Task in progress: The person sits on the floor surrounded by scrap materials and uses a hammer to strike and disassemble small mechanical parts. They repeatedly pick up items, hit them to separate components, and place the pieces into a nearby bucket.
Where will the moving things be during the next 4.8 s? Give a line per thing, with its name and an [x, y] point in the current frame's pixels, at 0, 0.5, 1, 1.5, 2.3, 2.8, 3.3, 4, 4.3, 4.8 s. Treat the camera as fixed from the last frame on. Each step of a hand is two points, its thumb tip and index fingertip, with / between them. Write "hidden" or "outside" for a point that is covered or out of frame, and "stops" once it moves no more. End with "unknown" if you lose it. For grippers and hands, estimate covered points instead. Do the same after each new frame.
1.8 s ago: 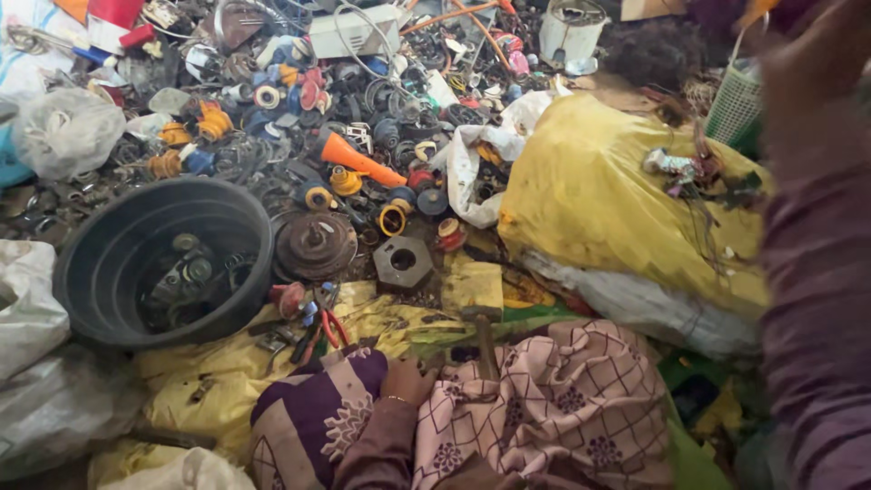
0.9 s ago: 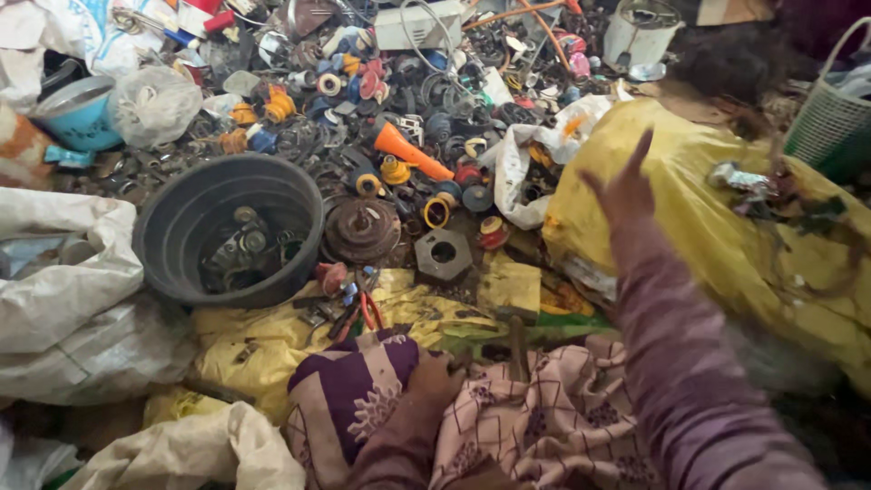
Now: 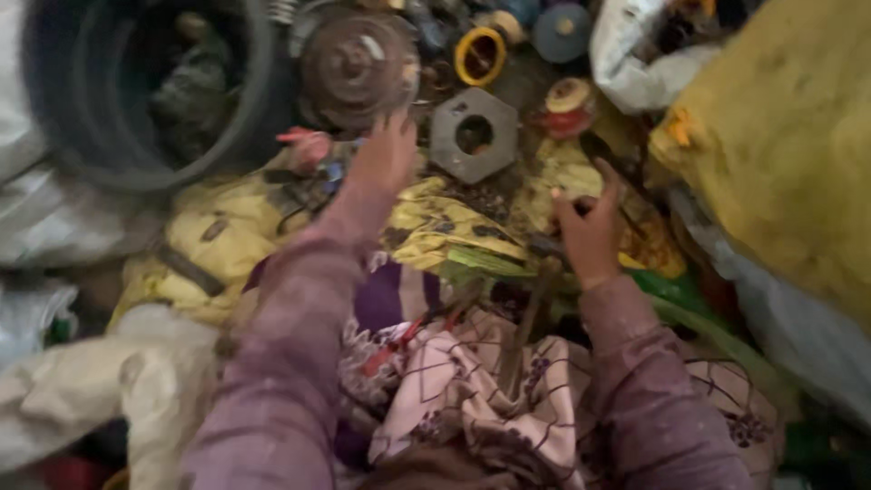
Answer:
small metal ring: hidden hidden hidden hidden hidden hidden hidden outside outside [261, 454]
left hand: [409, 150]/[407, 134] [435, 106]/[431, 98] [575, 85]/[567, 67] [513, 230]/[521, 219] [486, 273]/[490, 265] [467, 263]/[462, 259] [469, 248]/[468, 238] outside outside/[369, 489] [215, 458]/[247, 434]
right hand: [556, 194]/[593, 163] [529, 202]/[560, 180] [597, 199]/[615, 172] [819, 216]/[774, 197] outside/[870, 229] [851, 248]/[795, 223] [767, 220]/[712, 209] [576, 228]/[574, 229] [449, 373]/[423, 375] [445, 405]/[417, 410]

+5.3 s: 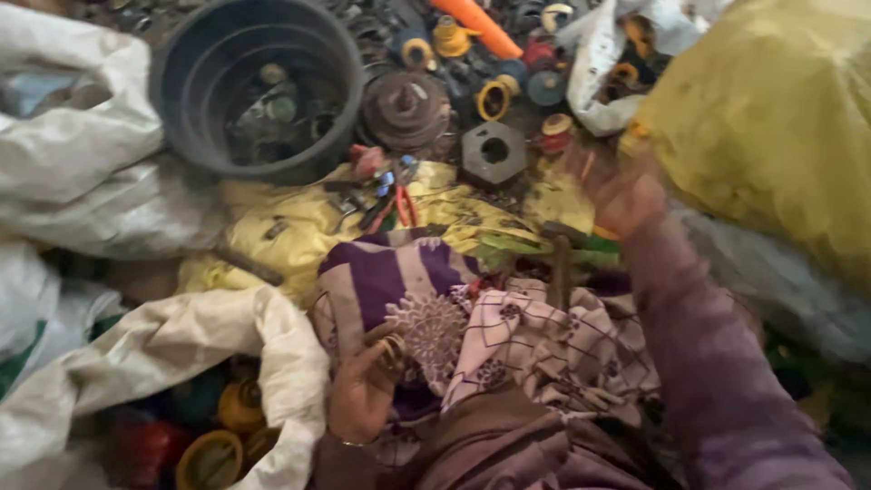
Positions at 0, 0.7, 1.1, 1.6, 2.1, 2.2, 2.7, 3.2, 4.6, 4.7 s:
left hand: [378, 345]/[391, 329] [251, 245]/[221, 212] [251, 184]/[253, 165] [413, 170]/[423, 173] [430, 179]/[441, 184] [429, 179]/[441, 184] [430, 186]/[438, 191] [447, 214]/[449, 221] [546, 116]/[539, 73] [548, 120]/[541, 72]
right hand: [631, 152]/[589, 152] [569, 216]/[564, 223] [616, 195]/[621, 195] [622, 226]/[630, 224] [597, 205]/[614, 201] [598, 203]/[615, 201] [612, 166]/[630, 168] [601, 206]/[622, 190] [557, 208]/[566, 203] [558, 208]/[567, 203]

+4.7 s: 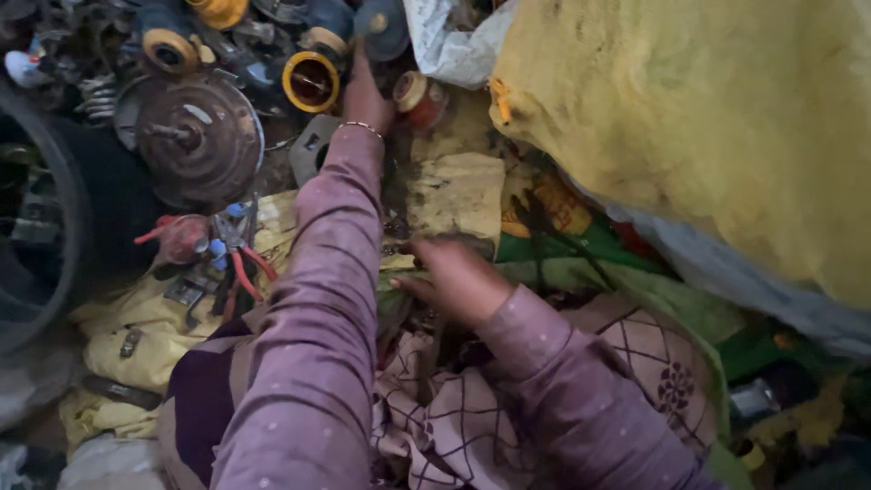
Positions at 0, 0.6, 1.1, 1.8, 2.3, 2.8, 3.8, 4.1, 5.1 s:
hammer with wooden handle: [448, 302] [448, 302] [448, 302] [448, 302] [448, 302] [448, 302] [463, 286] [463, 275] [323, 225]
red gas regulator with cream ring: [419, 101] [419, 101] [419, 101] [431, 108] [213, 191] [294, 252] [345, 194] stops
left hand: [401, 81]/[352, 19] [348, 95]/[330, 84] outside [437, 95]/[427, 70] [247, 243]/[240, 196] [291, 276]/[265, 216] [347, 212]/[310, 204] [345, 217]/[326, 216] [353, 217]/[323, 216]
right hand: [395, 282]/[417, 255] [418, 265]/[428, 235] [438, 248]/[446, 219] [410, 277]/[416, 252] [419, 270]/[429, 243] [450, 254]/[462, 233] [444, 266]/[469, 247] [452, 271]/[473, 275] [352, 255]/[365, 214]

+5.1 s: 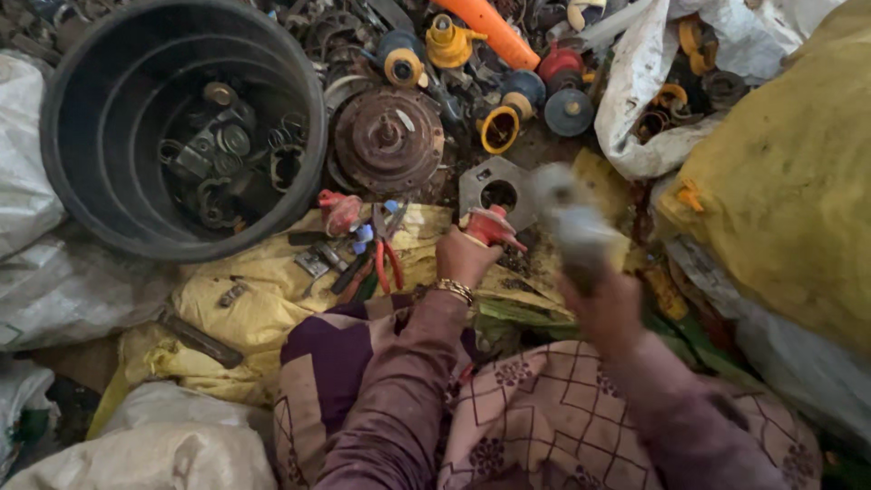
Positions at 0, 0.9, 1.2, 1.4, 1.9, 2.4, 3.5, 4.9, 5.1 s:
hammer with wooden handle: [577, 242] [630, 244] [543, 253] [598, 239] [595, 242] [530, 266] [528, 270] [550, 253] outside
right hand: [554, 275]/[573, 246] [593, 293]/[598, 294] [537, 277]/[552, 269] [587, 283]/[595, 275] [583, 279]/[590, 279] [536, 293]/[548, 286] [531, 290]/[550, 283] [545, 289]/[556, 301] [716, 323]/[702, 295]

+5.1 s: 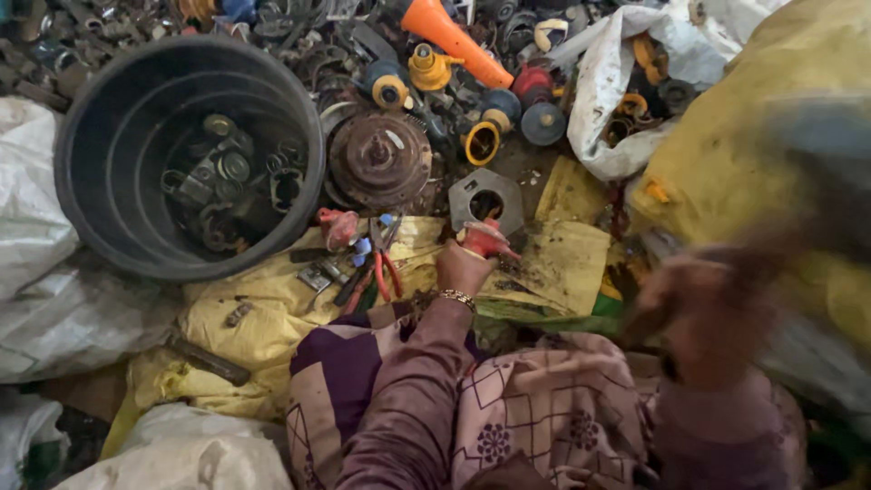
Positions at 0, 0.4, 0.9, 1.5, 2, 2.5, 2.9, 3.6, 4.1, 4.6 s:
hammer with wooden handle: [803, 218] [514, 266] [564, 254] [693, 253] [691, 212] [571, 223] [519, 261] [512, 254] [634, 264] [587, 229]
red gas regulator with cream ring: [486, 241] [474, 240] [484, 242] [483, 243] [480, 240] [480, 241] [471, 232] [466, 235] [478, 239] [480, 242]
left hand: [498, 259]/[464, 248] [501, 261]/[460, 245] [498, 262]/[461, 247] [496, 261]/[465, 245] [496, 258]/[468, 241] [494, 259]/[467, 251] [489, 251]/[465, 245] [484, 251]/[461, 253] [476, 253]/[458, 244] [482, 260]/[459, 233]
right hand: [690, 290]/[676, 268] [523, 300]/[540, 292] [550, 284]/[564, 281] [593, 285]/[594, 270] [632, 269]/[624, 271] [567, 270]/[572, 292] [528, 284]/[544, 286] [520, 283]/[536, 279] [569, 283]/[576, 277] [575, 270]/[576, 278]

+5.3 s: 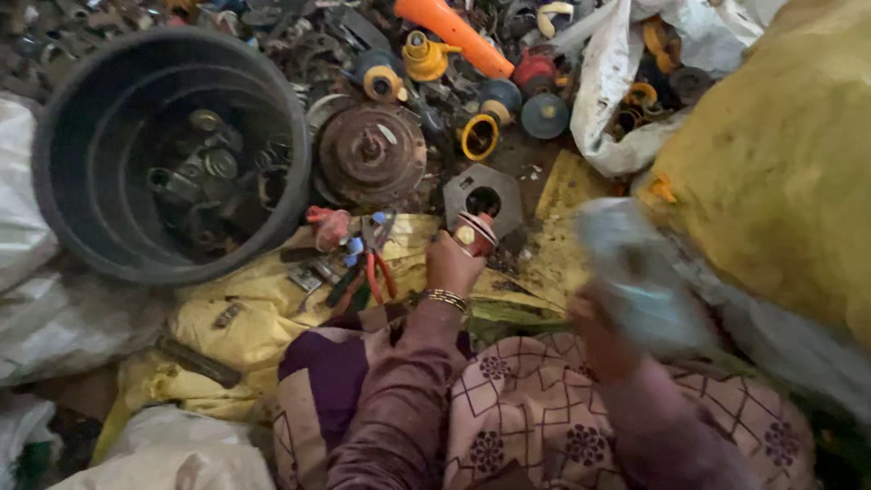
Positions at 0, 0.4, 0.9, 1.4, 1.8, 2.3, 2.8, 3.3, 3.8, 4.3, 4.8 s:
hammer with wooden handle: [634, 283] [576, 241] [526, 244] [524, 243] [566, 238] [570, 249] [598, 252] [597, 230] [647, 267] [650, 250] [561, 222]
red gas regulator with cream ring: [474, 234] [473, 235] [472, 236] [474, 240] [475, 247] [466, 231] [467, 233] [455, 246] [478, 233] stops
left hand: [482, 255]/[448, 239] [481, 254]/[452, 241] [480, 258]/[448, 242] [482, 259]/[454, 244] [485, 266]/[473, 250] [479, 253]/[448, 220] [481, 253]/[449, 233] [474, 263]/[441, 237] [492, 258]/[461, 220] [494, 260]/[471, 243] [492, 263]/[466, 237]
right hand: [564, 298]/[569, 284] [563, 287]/[576, 285] [530, 278]/[548, 283] [522, 275]/[545, 285] [560, 279]/[570, 292] [567, 285]/[580, 279] [552, 281]/[555, 264] [579, 270]/[575, 292] [583, 295]/[582, 297] [595, 294]/[586, 287] [557, 270]/[563, 288]

